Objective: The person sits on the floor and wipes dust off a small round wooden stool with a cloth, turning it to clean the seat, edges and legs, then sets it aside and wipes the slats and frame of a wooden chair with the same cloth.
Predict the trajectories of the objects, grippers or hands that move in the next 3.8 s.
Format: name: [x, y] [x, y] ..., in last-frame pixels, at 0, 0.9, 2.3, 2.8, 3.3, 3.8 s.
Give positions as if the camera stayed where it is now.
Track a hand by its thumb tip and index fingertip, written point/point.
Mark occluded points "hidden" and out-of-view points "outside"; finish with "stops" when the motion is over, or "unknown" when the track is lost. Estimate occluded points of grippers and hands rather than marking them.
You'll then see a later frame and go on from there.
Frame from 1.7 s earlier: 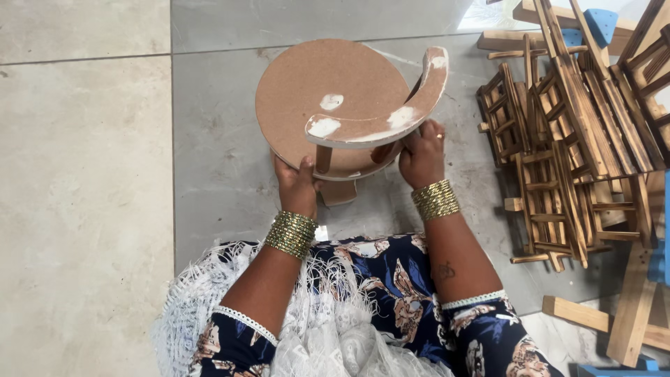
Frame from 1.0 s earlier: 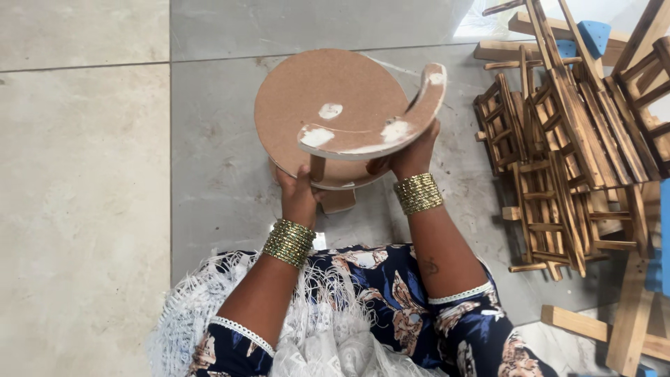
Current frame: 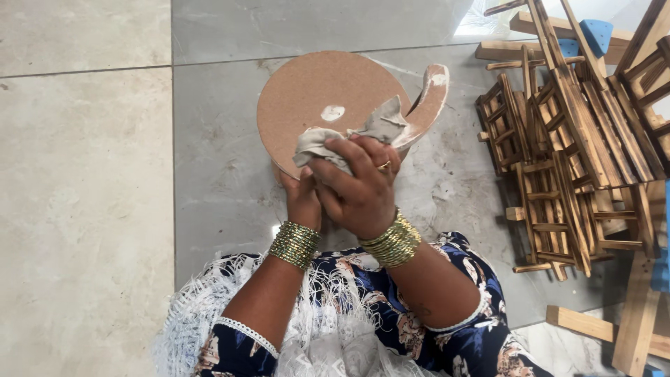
small round wooden stool with curved backrest: [336, 119] [339, 117] [327, 133] [344, 131] [368, 113] [347, 128]
grey wiping cloth: [351, 141] [400, 158] [398, 181] [413, 158] [407, 164] [413, 160]
left hand: [307, 168]/[296, 152] [311, 164]/[294, 153] [298, 180]/[286, 169] [319, 176]/[308, 166] [327, 149]/[321, 139] [301, 173]/[300, 154]
right hand: [320, 178]/[316, 164] [378, 168]/[391, 142] [397, 189]/[405, 166] [409, 152]/[413, 129] [408, 175]/[406, 153] [411, 154]/[416, 140]

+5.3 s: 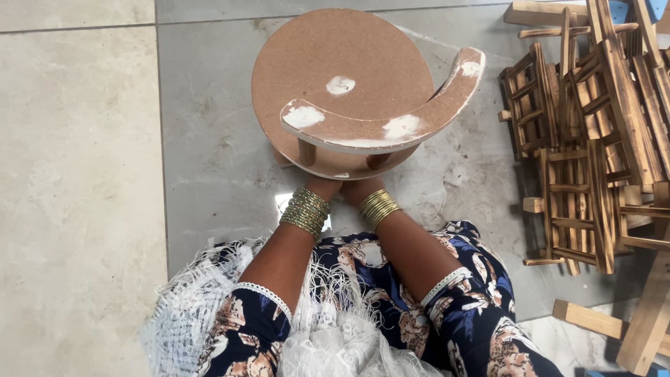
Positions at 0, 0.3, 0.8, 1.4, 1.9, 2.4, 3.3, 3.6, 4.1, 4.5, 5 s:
small round wooden stool with curved backrest: [343, 95] [338, 90] [352, 86] [347, 95] [349, 100] [346, 114] [337, 124] [339, 122] [340, 123] [349, 128] [345, 123]
grey wiping cloth: hidden hidden hidden hidden hidden hidden [446, 193] [386, 199] [386, 195] [387, 207] [414, 185]
left hand: [362, 145]/[353, 120] [360, 146]/[342, 113] [368, 133]/[356, 102] [329, 113]/[315, 103] [333, 113]/[320, 111] [254, 188]/[288, 162] [311, 186]/[252, 164] [311, 185]/[264, 153] [322, 194]/[270, 159] [332, 201]/[292, 158] [322, 194]/[286, 152]
right hand: [318, 170]/[319, 144] [343, 131]/[350, 121] [346, 125]/[348, 110] [332, 172]/[332, 150] [343, 161]/[342, 138] [369, 177]/[379, 152] [426, 237]/[455, 195] [389, 227]/[387, 210] [375, 218]/[363, 196] [401, 223]/[388, 212] [393, 215]/[393, 188]

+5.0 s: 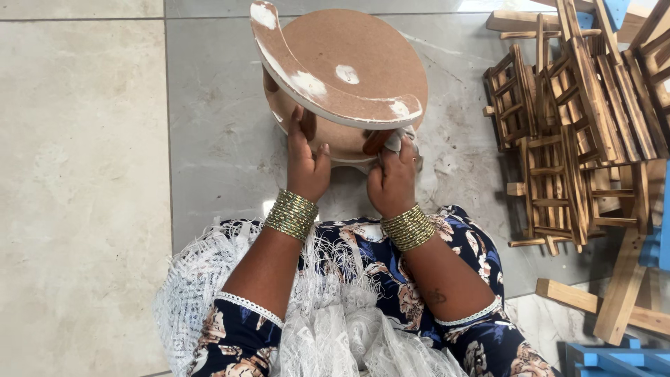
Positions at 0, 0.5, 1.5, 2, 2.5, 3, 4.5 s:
small round wooden stool with curved backrest: [344, 85] [347, 84] [332, 68] [336, 73] [331, 67] [335, 75] [339, 68]
grey wiping cloth: [398, 141] [405, 138] [325, 58] [333, 115] [304, 106] [271, 154] [364, 79]
left hand: [324, 145]/[296, 107] [348, 161]/[301, 105] [312, 151]/[272, 99] [313, 142]/[278, 96] [305, 137]/[258, 92] [271, 121]/[267, 92] [329, 133]/[303, 100]
right hand: [380, 167]/[381, 143] [390, 161]/[393, 135] [310, 102]/[309, 81] [322, 121]/[325, 93] [326, 94]/[331, 69] [291, 165]/[273, 146] [293, 94]/[284, 60]

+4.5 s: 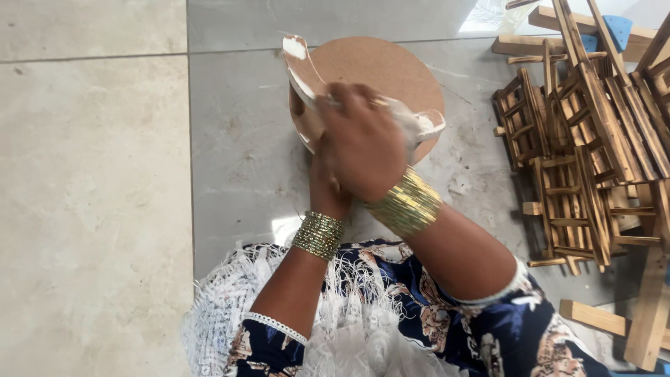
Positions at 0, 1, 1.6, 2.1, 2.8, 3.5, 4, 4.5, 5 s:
small round wooden stool with curved backrest: [366, 105] [380, 105] [384, 106] [388, 101] [384, 100] [373, 87] [367, 89] [370, 99] [371, 97]
grey wiping cloth: [398, 120] [435, 139] [438, 162] [416, 155] [421, 96] [378, 69] [410, 51] [433, 145] [389, 81]
left hand: [356, 166]/[331, 135] [354, 154]/[339, 127] [355, 155]/[341, 129] [356, 152]/[340, 127] [368, 159]/[340, 124] [375, 145]/[321, 113] [372, 151]/[319, 117] [374, 159]/[321, 125] [371, 156]/[324, 122]
right hand: [329, 135]/[322, 104] [452, 135]/[460, 108] [444, 175]/[450, 159] [415, 157]/[426, 136] [421, 131]/[413, 109] [342, 107]/[326, 90] [406, 57]/[411, 41] [438, 141]/[436, 120] [431, 95]/[436, 74]

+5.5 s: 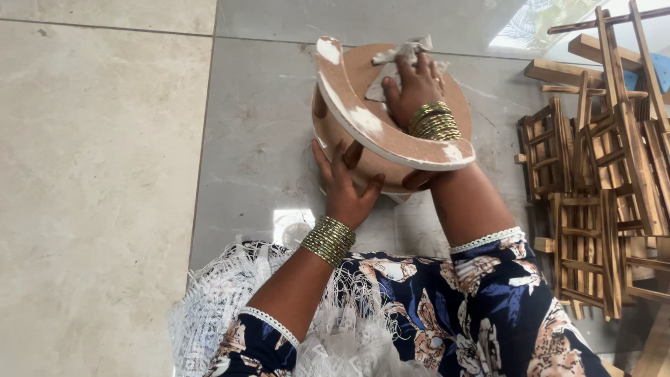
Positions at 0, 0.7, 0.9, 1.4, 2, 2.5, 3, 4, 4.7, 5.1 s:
grey wiping cloth: [403, 69] [440, 83] [424, 72] [397, 76] [427, 205] [412, 188] [452, 209] [300, 84] [305, 98] [311, 81]
left hand: [382, 178]/[339, 139] [382, 176]/[338, 136] [382, 176]/[338, 136] [380, 180]/[338, 139] [388, 186]/[343, 145] [382, 182]/[339, 140] [382, 189]/[339, 146] [376, 181]/[344, 139] [385, 190]/[352, 144] [379, 189]/[351, 144]
right hand: [386, 83]/[394, 59] [439, 101]/[442, 78] [416, 83]/[417, 65] [401, 120]/[398, 96] [426, 215]/[435, 195] [402, 194]/[426, 177] [438, 223]/[450, 202] [306, 122]/[296, 108] [306, 145]/[301, 91] [305, 121]/[299, 93]

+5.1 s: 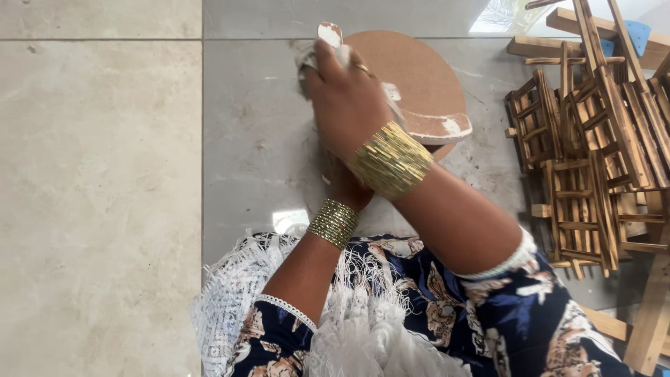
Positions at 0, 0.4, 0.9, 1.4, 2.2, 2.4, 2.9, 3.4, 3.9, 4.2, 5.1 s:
small round wooden stool with curved backrest: [388, 102] [396, 107] [399, 104] [408, 100] [408, 99] [409, 102] [401, 105] [400, 97] [408, 100] stops
grey wiping cloth: [322, 68] [395, 143] [406, 166] [408, 160] [362, 133] [373, 149] [420, 180] [388, 162] [393, 158] [403, 194] [457, 169]
left hand: [385, 163]/[357, 124] [384, 166]/[360, 136] [366, 156]/[353, 128] [388, 167]/[382, 126] [371, 166]/[359, 123] [373, 164]/[349, 121] [359, 152]/[359, 127] [351, 139]/[358, 122] [374, 142]/[367, 120] [382, 151]/[361, 118] [397, 159]/[363, 125]
right hand: [321, 103]/[314, 79] [403, 160]/[403, 148] [412, 189]/[404, 185] [407, 187]/[395, 173] [357, 160]/[357, 129] [370, 182]/[371, 168] [418, 189]/[409, 175] [360, 181]/[363, 175] [368, 183]/[370, 173] [420, 197]/[421, 194] [477, 165]/[474, 160]

